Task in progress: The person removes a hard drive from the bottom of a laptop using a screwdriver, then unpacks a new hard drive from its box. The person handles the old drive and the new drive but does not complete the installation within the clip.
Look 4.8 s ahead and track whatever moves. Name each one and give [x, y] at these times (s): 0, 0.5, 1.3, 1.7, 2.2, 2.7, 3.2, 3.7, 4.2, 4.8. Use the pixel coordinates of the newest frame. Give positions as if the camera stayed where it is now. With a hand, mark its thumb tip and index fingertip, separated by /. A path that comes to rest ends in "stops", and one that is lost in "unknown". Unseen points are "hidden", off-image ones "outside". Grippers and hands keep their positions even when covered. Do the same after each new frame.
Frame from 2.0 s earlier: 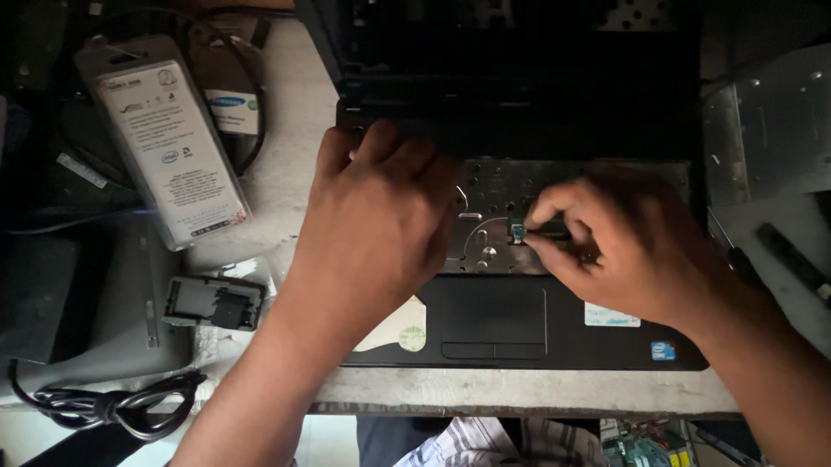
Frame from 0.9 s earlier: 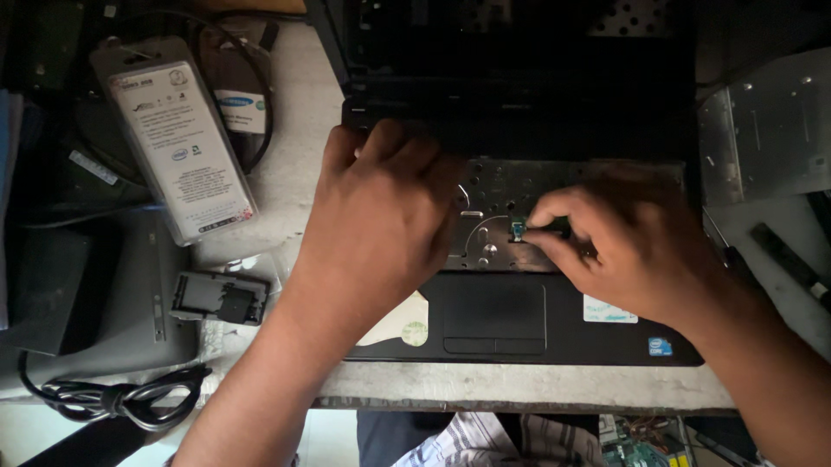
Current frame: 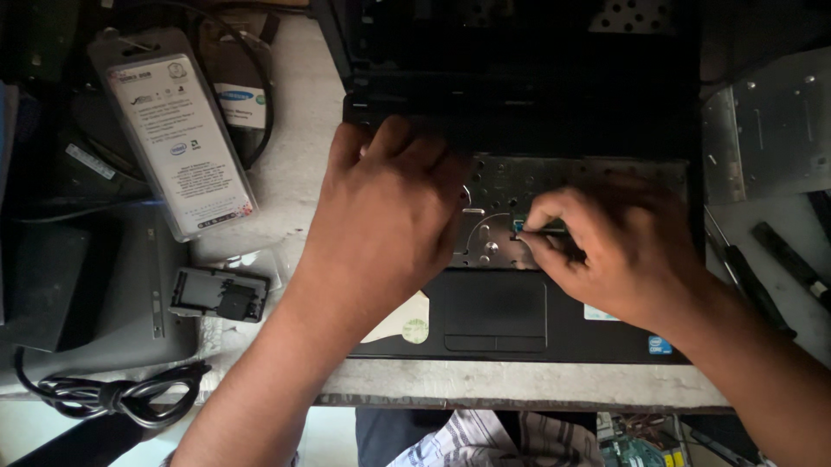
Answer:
left hand: [450, 206]/[454, 175] [450, 206]/[460, 173] [456, 215]/[463, 186] stops
right hand: [531, 239]/[540, 215] [532, 240]/[543, 210] [530, 226]/[545, 204] [526, 227]/[542, 202] [531, 231]/[539, 203] [530, 231]/[539, 207] [530, 232]/[546, 204] [535, 236]/[549, 202] [529, 241]/[548, 207] [551, 232]/[549, 233]

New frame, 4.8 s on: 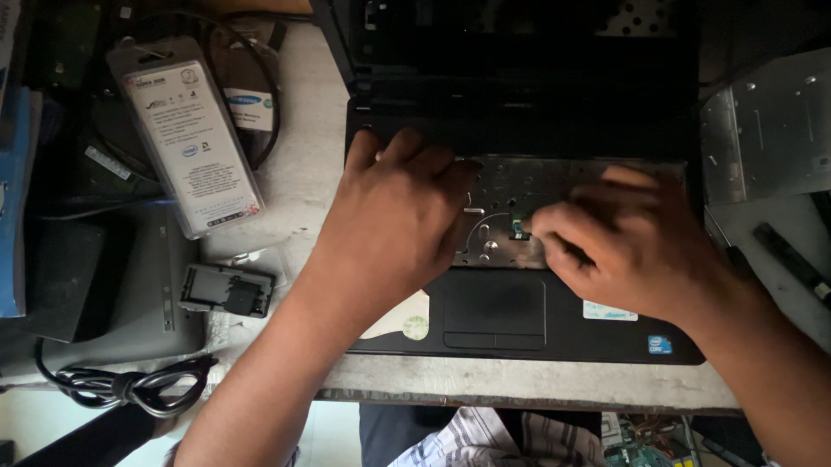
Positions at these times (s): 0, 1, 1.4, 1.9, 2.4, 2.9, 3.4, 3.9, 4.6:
left hand: [456, 213]/[459, 181] [449, 213]/[457, 187] [447, 215]/[454, 190] [412, 163]/[419, 134] [360, 129]/[341, 144] [364, 124]/[344, 139] [355, 164]/[338, 137] [437, 208]/[411, 150] [414, 227]/[392, 173]
right hand: [549, 230]/[547, 230] [545, 234]/[550, 227] [543, 233]/[544, 214] [654, 165]/[664, 149] [711, 158]/[721, 157] [704, 159]/[723, 155] [685, 168]/[696, 171] [606, 221]/[622, 149] [582, 239]/[613, 165]

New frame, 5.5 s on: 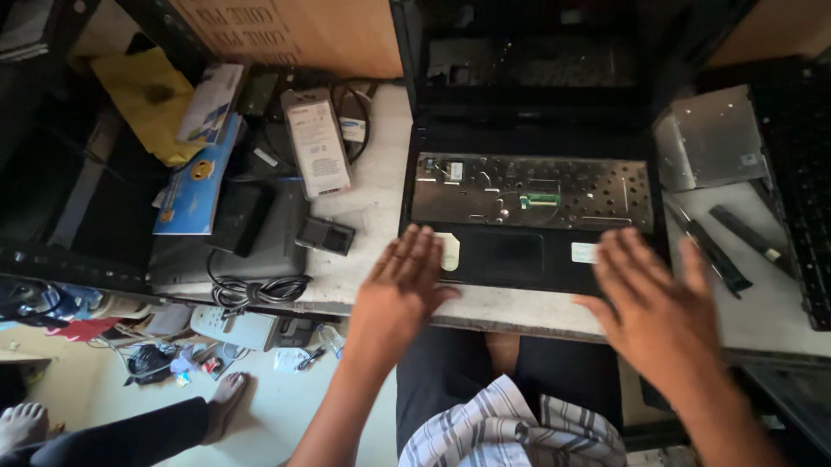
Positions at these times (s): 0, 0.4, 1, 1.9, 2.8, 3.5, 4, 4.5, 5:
black Dell laptop: [532, 145] [532, 145] [532, 145] [532, 145] [532, 145] [532, 145] [532, 145] [537, 132] [536, 174]
left hand: [458, 290]/[436, 234] [458, 296]/[473, 258] [418, 276]/[423, 253] [461, 252]/[462, 241] [499, 275]/[512, 266] [435, 264]/[445, 254] [459, 280]/[444, 272] [543, 27]/outside [551, 106]/[556, 65]
right hand: [581, 299]/[598, 250] [524, 291]/[528, 264] [633, 292]/[633, 275] [578, 266]/[565, 253] [546, 277]/[535, 261] [644, 267]/[655, 270] [639, 295]/[685, 260] [620, 298]/[678, 240] [620, 292]/[679, 238]

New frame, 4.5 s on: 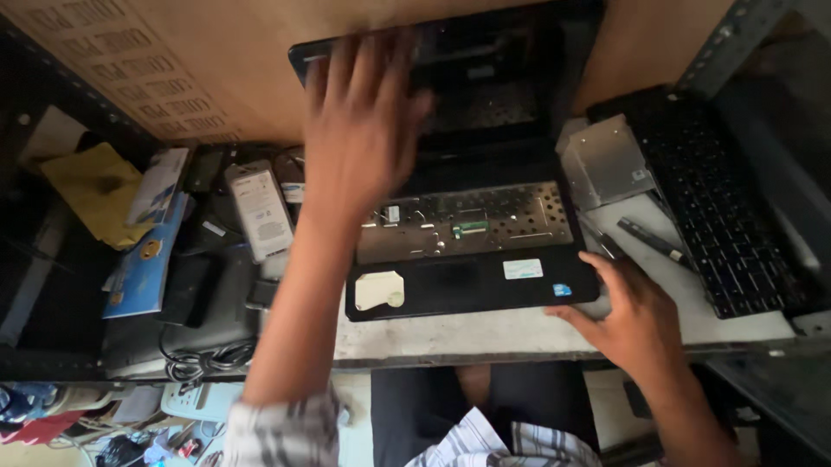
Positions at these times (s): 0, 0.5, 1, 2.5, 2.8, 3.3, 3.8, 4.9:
black Dell laptop: [454, 175] [462, 210] [458, 226] [467, 179] [454, 184] [438, 164] [438, 163] [450, 149]
left hand: [417, 99]/[397, 37] [440, 158]/[435, 126] [443, 314]/[450, 284] [427, 286]/[415, 261] [400, 270]/[357, 210] [321, 157]/[279, 102] [313, 148]/[262, 94] [301, 100]/[265, 34]
right hand: [548, 312]/[585, 253] [549, 306]/[587, 251] [544, 306]/[622, 230] [468, 174]/[488, 46] [428, 226]/[442, 102] [402, 146]/[401, 50] [339, 138]/[309, 78] [362, 66]/[335, 23]

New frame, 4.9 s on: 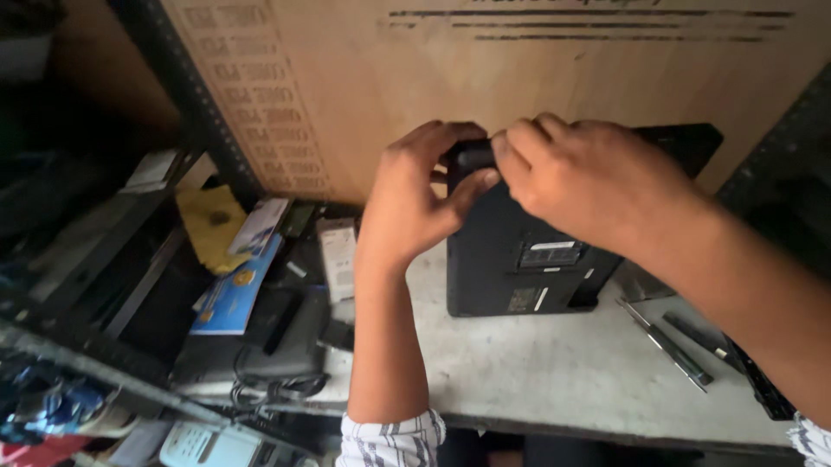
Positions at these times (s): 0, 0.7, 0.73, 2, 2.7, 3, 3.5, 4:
black Dell laptop: [552, 233] [541, 221] [542, 221] [585, 200] [565, 217] [571, 216] [555, 209] [553, 210]
thin metal pry tool: [660, 345] [660, 345] [660, 345] [658, 321] [721, 325] [710, 222] [562, 250] [568, 260]
left hand: [492, 179]/[479, 136] [479, 155]/[480, 129] [479, 154]/[480, 128] [499, 134]/[507, 115] [500, 154]/[496, 125] [508, 173]/[500, 128] [507, 184]/[501, 128] [515, 190]/[510, 130]
right hand: [535, 164]/[525, 137] [523, 150]/[517, 127] [526, 151]/[519, 129] [673, 351]/[680, 347] [698, 317]/[694, 308] [631, 214]/[639, 202] [518, 199]/[542, 211] [529, 199]/[551, 218]

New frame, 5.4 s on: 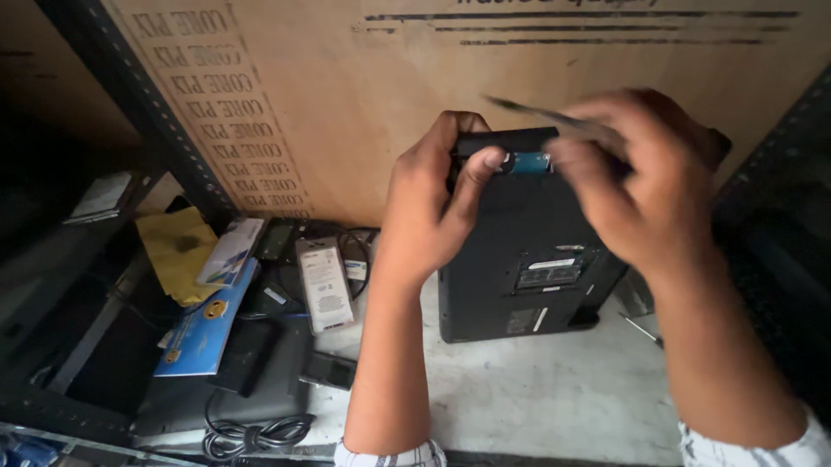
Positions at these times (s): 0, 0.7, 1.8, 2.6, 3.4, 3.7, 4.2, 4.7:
black Dell laptop: [545, 240] [551, 243] [559, 233] [530, 214] [529, 210] [526, 208] [542, 213] [542, 213]
blue-labelled hard drive: [522, 156] [521, 123] [639, 263] [594, 269] [597, 300] [591, 304] [581, 298] [519, 326]
thin metal pry tool: [584, 125] [596, 48] [748, 220] [671, 240] [635, 247] [631, 248] [607, 253] [592, 312]
left hand: [497, 148]/[480, 137] [518, 214]/[479, 141] [515, 222]/[471, 146] [484, 153]/[455, 129] [490, 152]/[446, 129] [487, 149]/[436, 125] [613, 323]/[583, 253] [527, 366]/[537, 312]
right hand: [567, 146]/[581, 120] [560, 81]/[576, 79] [705, 242]/[683, 233] [649, 254]/[636, 261] [638, 274]/[613, 273] [635, 278]/[609, 273] [611, 283]/[592, 277] [599, 327]/[584, 329]

